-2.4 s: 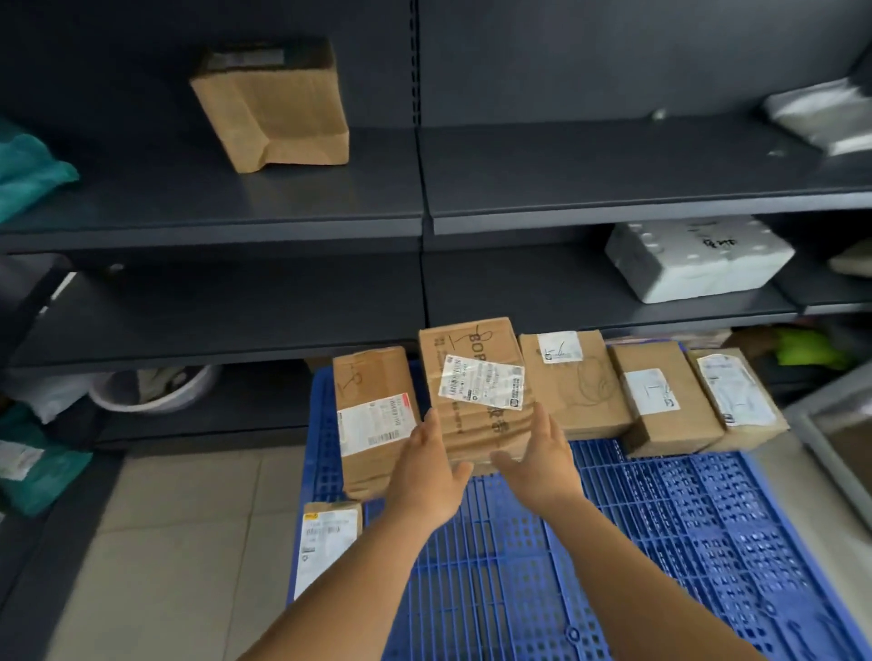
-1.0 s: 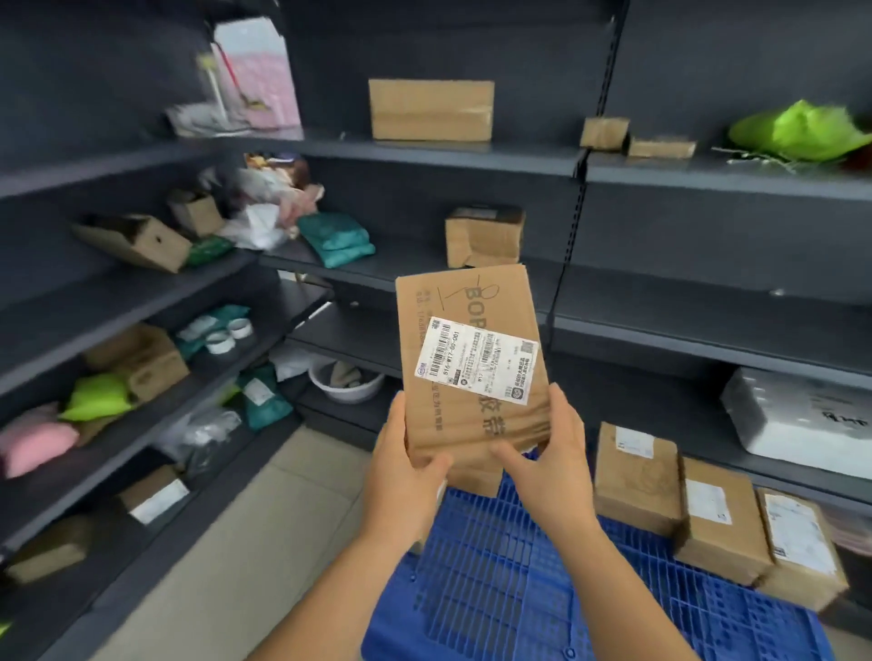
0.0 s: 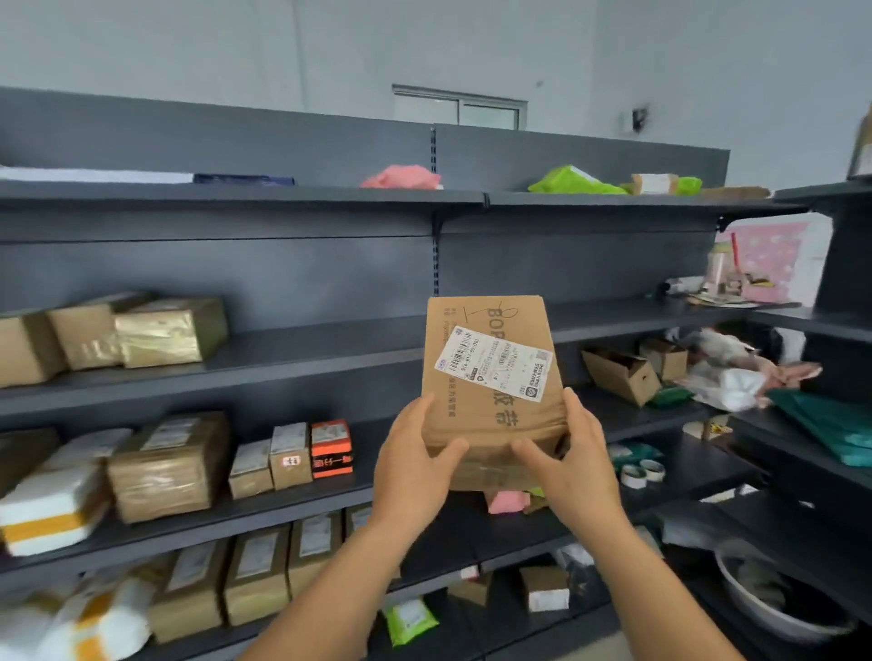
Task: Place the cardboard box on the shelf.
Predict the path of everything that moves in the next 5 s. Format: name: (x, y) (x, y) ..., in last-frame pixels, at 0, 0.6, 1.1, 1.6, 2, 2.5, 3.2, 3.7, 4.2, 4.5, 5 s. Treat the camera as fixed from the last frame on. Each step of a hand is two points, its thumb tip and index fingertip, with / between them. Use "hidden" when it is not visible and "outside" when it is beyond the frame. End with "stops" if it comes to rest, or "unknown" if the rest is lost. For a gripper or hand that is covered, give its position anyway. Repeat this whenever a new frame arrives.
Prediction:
large printed cardboard box with slanted label: (493, 388) (307, 323) (253, 324) (220, 320) stops
left hand: (463, 437)/(431, 385) (284, 336)/(271, 303) (229, 313)/(230, 284) (200, 329)/(193, 283) (244, 363)/(235, 315) (383, 445)/(383, 387) outside outside outside outside outside
right hand: (519, 440)/(569, 384) (329, 334)/(342, 288) (265, 322)/(277, 279) (224, 333)/(246, 284) (258, 369)/(274, 318) (397, 451)/(422, 392) outside outside outside outside outside

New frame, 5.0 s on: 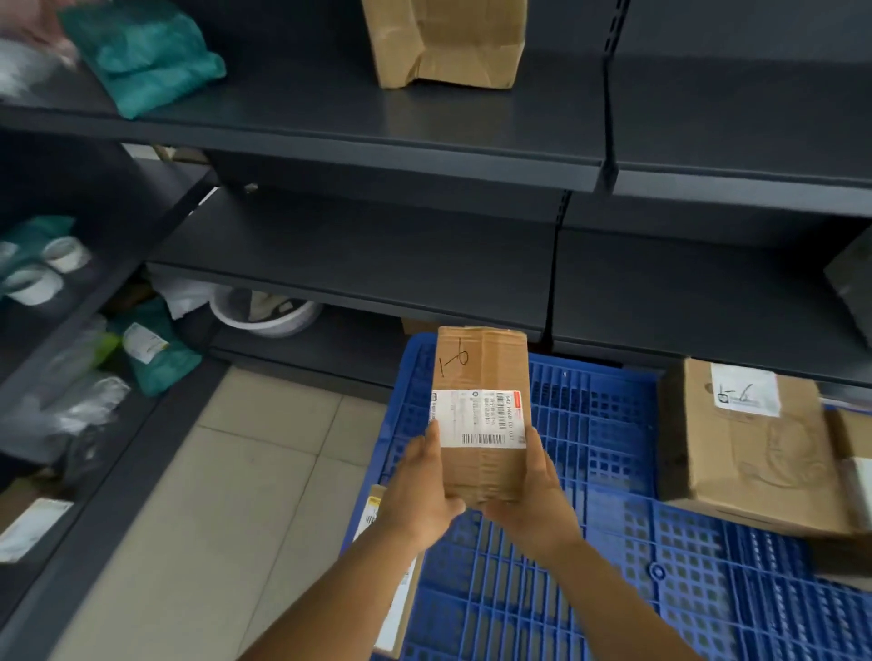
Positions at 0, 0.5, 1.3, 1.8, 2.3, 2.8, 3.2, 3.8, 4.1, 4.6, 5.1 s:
narrow cardboard box with red-and-white label: (481, 412) (466, 350) hidden hidden hidden hidden hidden hidden hidden hidden hidden
left hand: (465, 495)/(433, 408) (449, 516)/(391, 388) unknown
right hand: (480, 501)/(524, 419) (497, 519)/(560, 369) unknown

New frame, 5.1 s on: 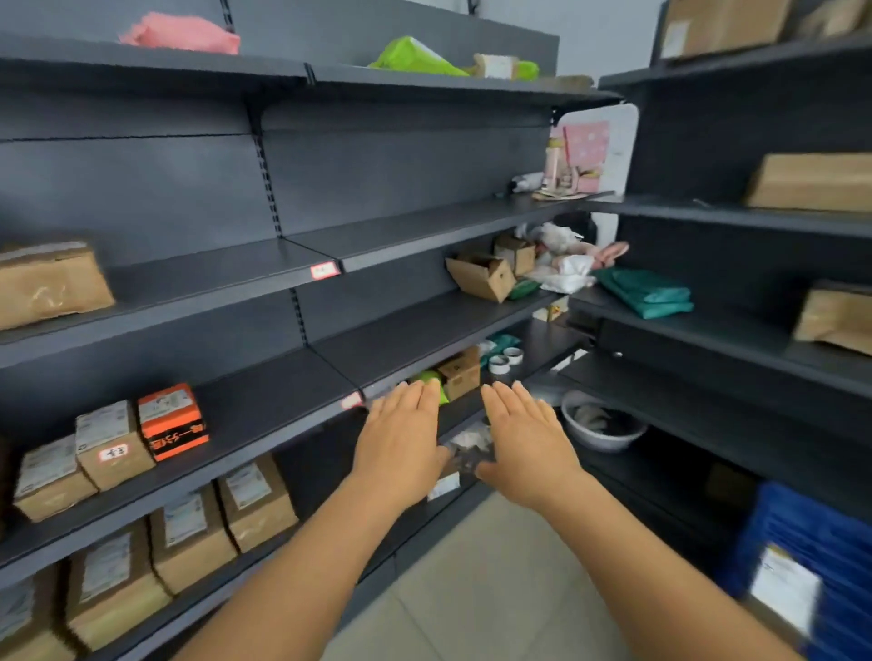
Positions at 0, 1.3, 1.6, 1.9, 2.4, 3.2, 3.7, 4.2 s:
left hand: (455, 435)/(435, 362) outside outside outside outside outside outside outside
right hand: (473, 450)/(484, 370) outside outside outside outside outside outside outside

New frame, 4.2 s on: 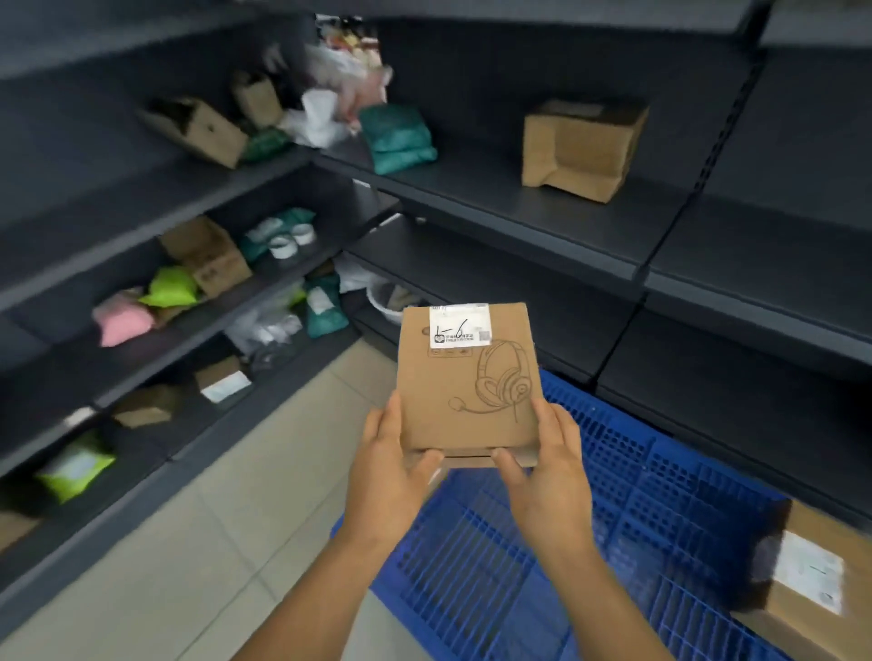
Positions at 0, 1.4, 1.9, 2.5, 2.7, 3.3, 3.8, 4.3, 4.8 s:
cardboard box with headset drawing: (469, 382) outside outside outside outside stops
left hand: (437, 445)/(397, 380) outside outside outside outside outside outside (207, 580)/(203, 461) outside/(650, 615)
right hand: (499, 446)/(539, 387) outside outside outside outside outside outside (239, 591)/(306, 480) outside

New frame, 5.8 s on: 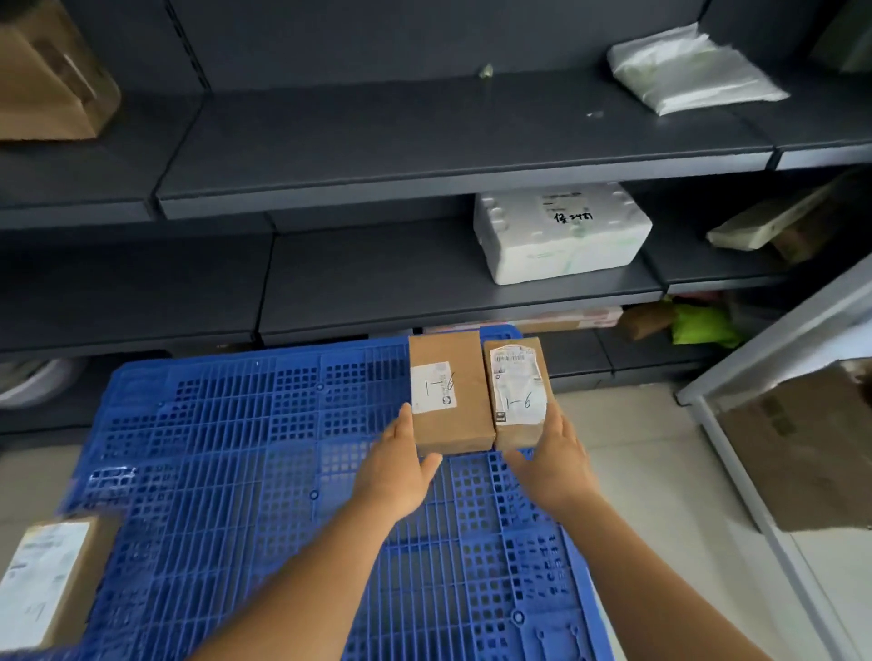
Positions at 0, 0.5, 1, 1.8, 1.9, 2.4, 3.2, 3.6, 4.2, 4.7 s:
plain cardboard box with small 1-6 label: (450, 390) (445, 390) (324, 385) hidden hidden hidden hidden hidden hidden hidden
small cardboard box with large 1-6 label: (518, 391) (515, 386) (419, 363) hidden hidden hidden hidden hidden hidden hidden
left hand: (438, 447)/(403, 398) (439, 433)/(400, 404) (326, 455)/(280, 418) unknown
right hand: (505, 449)/(548, 396) (508, 432)/(529, 403) (427, 423)/(447, 371) unknown

